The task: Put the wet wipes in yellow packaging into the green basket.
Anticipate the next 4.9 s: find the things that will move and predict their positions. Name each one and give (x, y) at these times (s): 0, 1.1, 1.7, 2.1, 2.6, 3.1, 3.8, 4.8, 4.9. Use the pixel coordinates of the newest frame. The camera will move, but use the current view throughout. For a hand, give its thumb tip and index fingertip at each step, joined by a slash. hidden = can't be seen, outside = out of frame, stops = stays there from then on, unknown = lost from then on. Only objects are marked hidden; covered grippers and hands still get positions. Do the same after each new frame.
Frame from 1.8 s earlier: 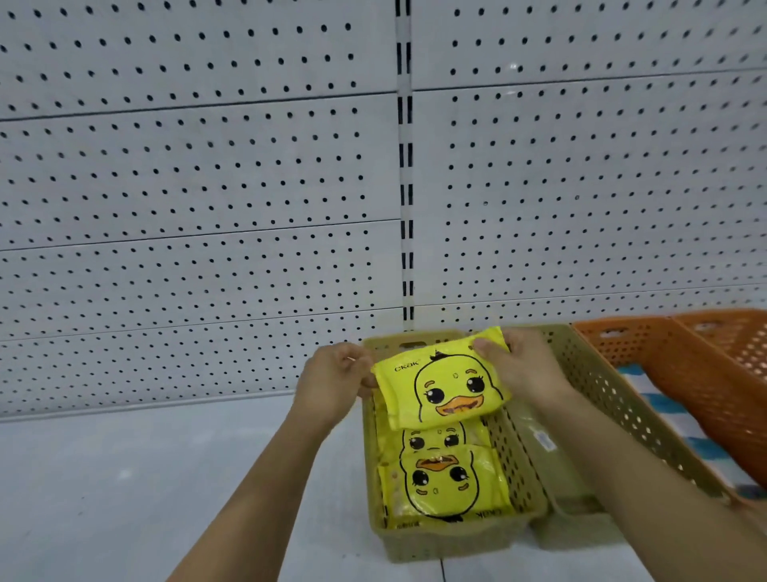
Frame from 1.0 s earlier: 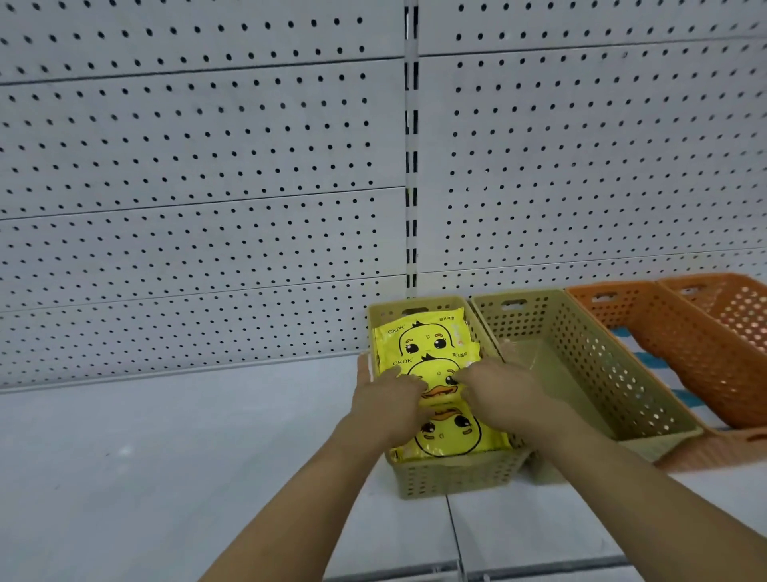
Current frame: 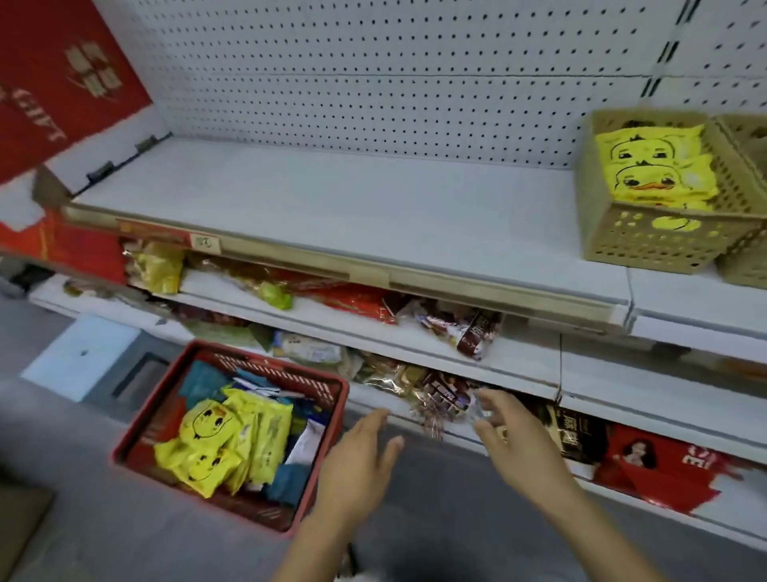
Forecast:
yellow duck wet wipes pack: (271, 439) (252, 434) (271, 378) (451, 379) (679, 294) (695, 170) (681, 196) stops
yellow duck wet wipes pack: (210, 425) (200, 417) (245, 395) (385, 364) (595, 288) (580, 132) (679, 75) outside outside
left hand: (401, 430)/(389, 399) (203, 417)/(186, 446) (268, 373)/(277, 378) (403, 338)/(402, 333) (558, 254)/(560, 249) (546, 122)/(547, 124) (601, 83)/(623, 97) (751, 137)/(716, 119) (712, 118)/(685, 101)
right hand: (472, 419)/(469, 389) (262, 432)/(288, 428) (291, 403)/(291, 388) (485, 360)/(494, 338) (690, 292)/(679, 284) (695, 155)/(723, 161) (713, 86)/(679, 114) outside outside

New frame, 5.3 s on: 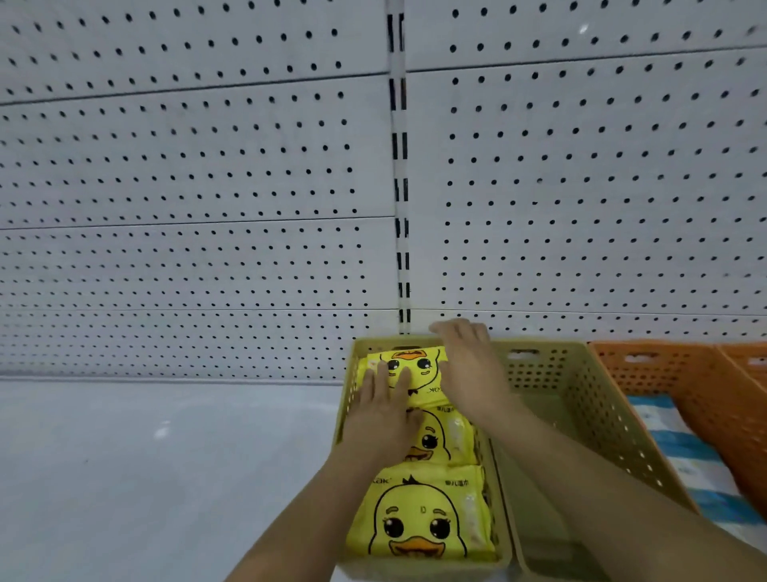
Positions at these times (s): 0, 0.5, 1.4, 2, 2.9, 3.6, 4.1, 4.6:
left hand: (419, 406)/(404, 362) (421, 413)/(405, 364) outside outside outside outside outside outside
right hand: (447, 362)/(433, 325) (421, 408)/(425, 369) outside outside outside outside outside outside

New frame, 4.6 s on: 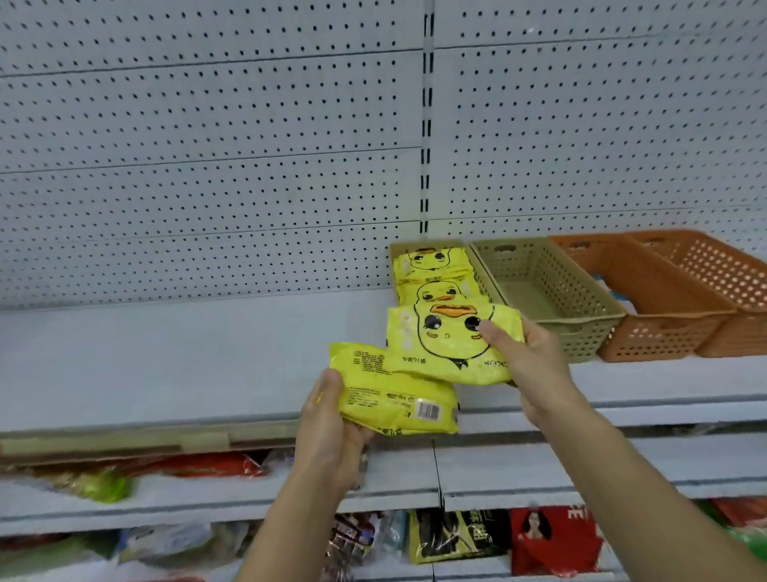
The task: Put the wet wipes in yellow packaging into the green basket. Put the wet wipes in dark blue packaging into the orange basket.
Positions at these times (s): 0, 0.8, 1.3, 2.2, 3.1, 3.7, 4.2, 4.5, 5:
yellow duck wet wipes pack: (454, 340) (430, 285) (432, 284) stops
yellow duck wet wipes pack: (393, 394) (366, 283) (429, 240) (444, 306) (449, 310) stops
left hand: (337, 372)/(359, 365) (329, 267)/(346, 270) (371, 222)/(399, 239) (443, 299)/(445, 305) (376, 513)/(362, 466) outside outside outside outside
right hand: (478, 324)/(479, 319) (442, 281)/(440, 270) (447, 222)/(441, 214) (457, 293)/(452, 291) (426, 493)/(424, 459) outside outside outside outside

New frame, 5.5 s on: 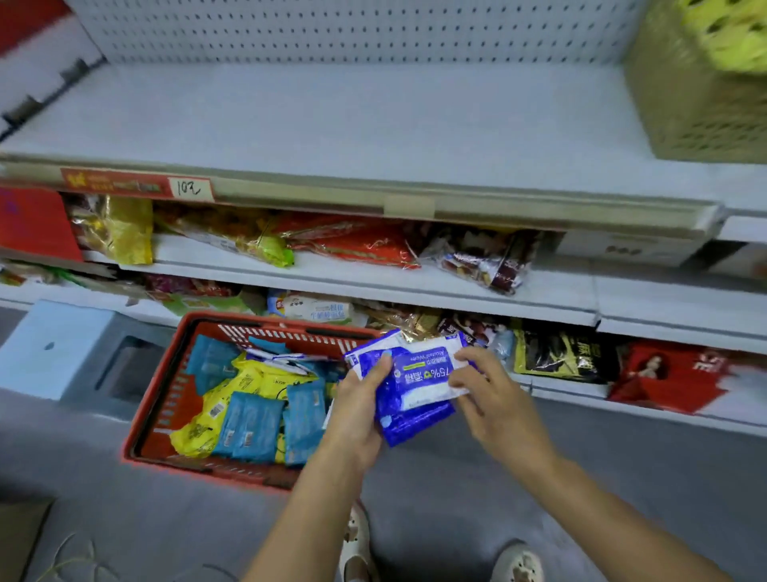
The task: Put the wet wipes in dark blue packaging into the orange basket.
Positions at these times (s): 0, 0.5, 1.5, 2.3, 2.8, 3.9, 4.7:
dark blue alcohol wipes pack: (422, 372) outside outside outside hidden outside outside
dark blue alcohol wipes pack: (393, 396) (743, 323) outside outside outside outside hidden
left hand: (390, 355)/(402, 357) outside/(728, 263) outside outside outside outside outside
right hand: (454, 403)/(451, 385) outside outside outside outside outside outside

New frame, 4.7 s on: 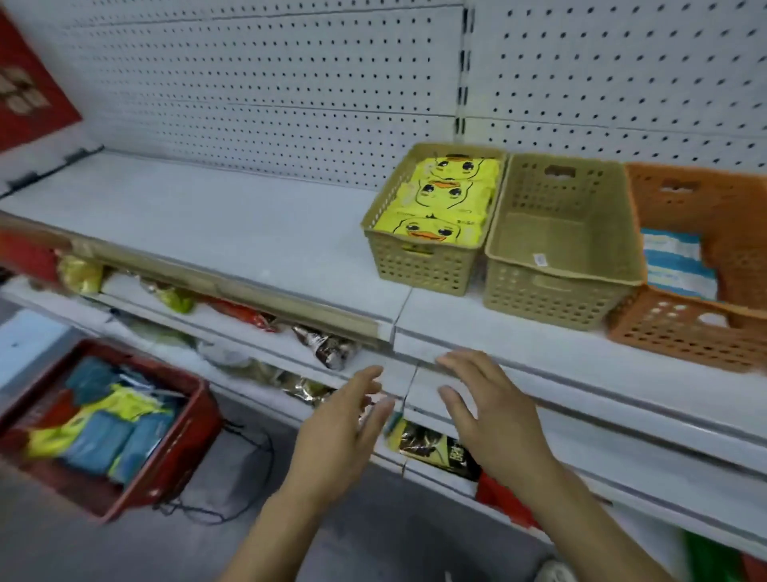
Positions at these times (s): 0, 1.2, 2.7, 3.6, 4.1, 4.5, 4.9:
dark blue alcohol wipes pack: hidden (125, 387) (93, 402) (673, 506) outside outside outside
dark blue alcohol wipes pack: hidden hidden (116, 371) (556, 398) outside (759, 232) outside
left hand: (394, 401)/(389, 363) (93, 401)/(99, 406) (118, 383)/(146, 376) (592, 395)/(579, 380) outside (754, 198)/(762, 202) (766, 208)/outside
right hand: (443, 384)/(434, 363) (133, 396)/(143, 387) (78, 420)/(98, 412) (691, 459)/(685, 453) outside outside outside

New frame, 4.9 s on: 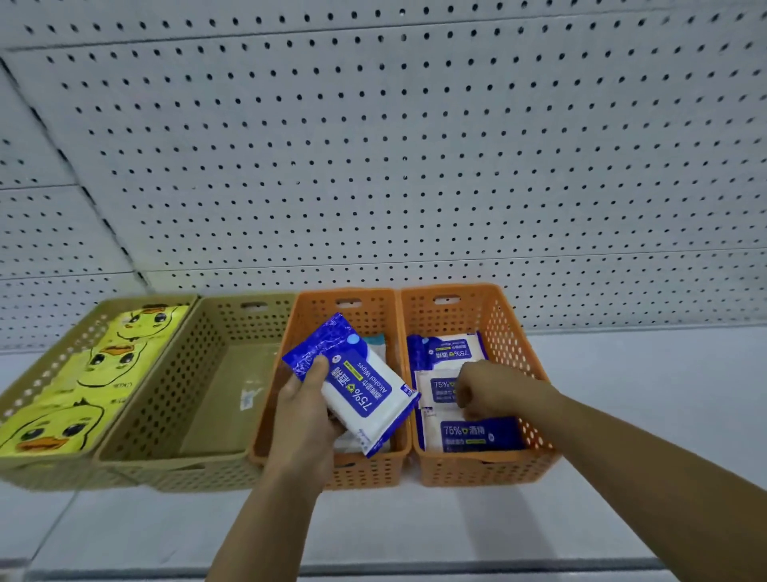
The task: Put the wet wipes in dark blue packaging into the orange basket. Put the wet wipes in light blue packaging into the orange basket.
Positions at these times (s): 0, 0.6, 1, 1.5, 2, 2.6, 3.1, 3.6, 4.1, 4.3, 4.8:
dark blue alcohol wipes pack: (351, 383) (447, 316) (446, 345) (448, 347) (456, 356) (456, 356) hidden hidden hidden hidden hidden
left hand: (328, 355)/(338, 353) (421, 342)/(405, 320) (430, 379)/(410, 332) (433, 391)/(399, 335) (373, 479)/(381, 427) outside outside outside outside outside outside
right hand: (466, 409)/(462, 401) (465, 308)/(465, 308) (456, 327)/(449, 324) (431, 378)/(427, 362) (422, 430)/(423, 420) outside outside outside outside outside outside

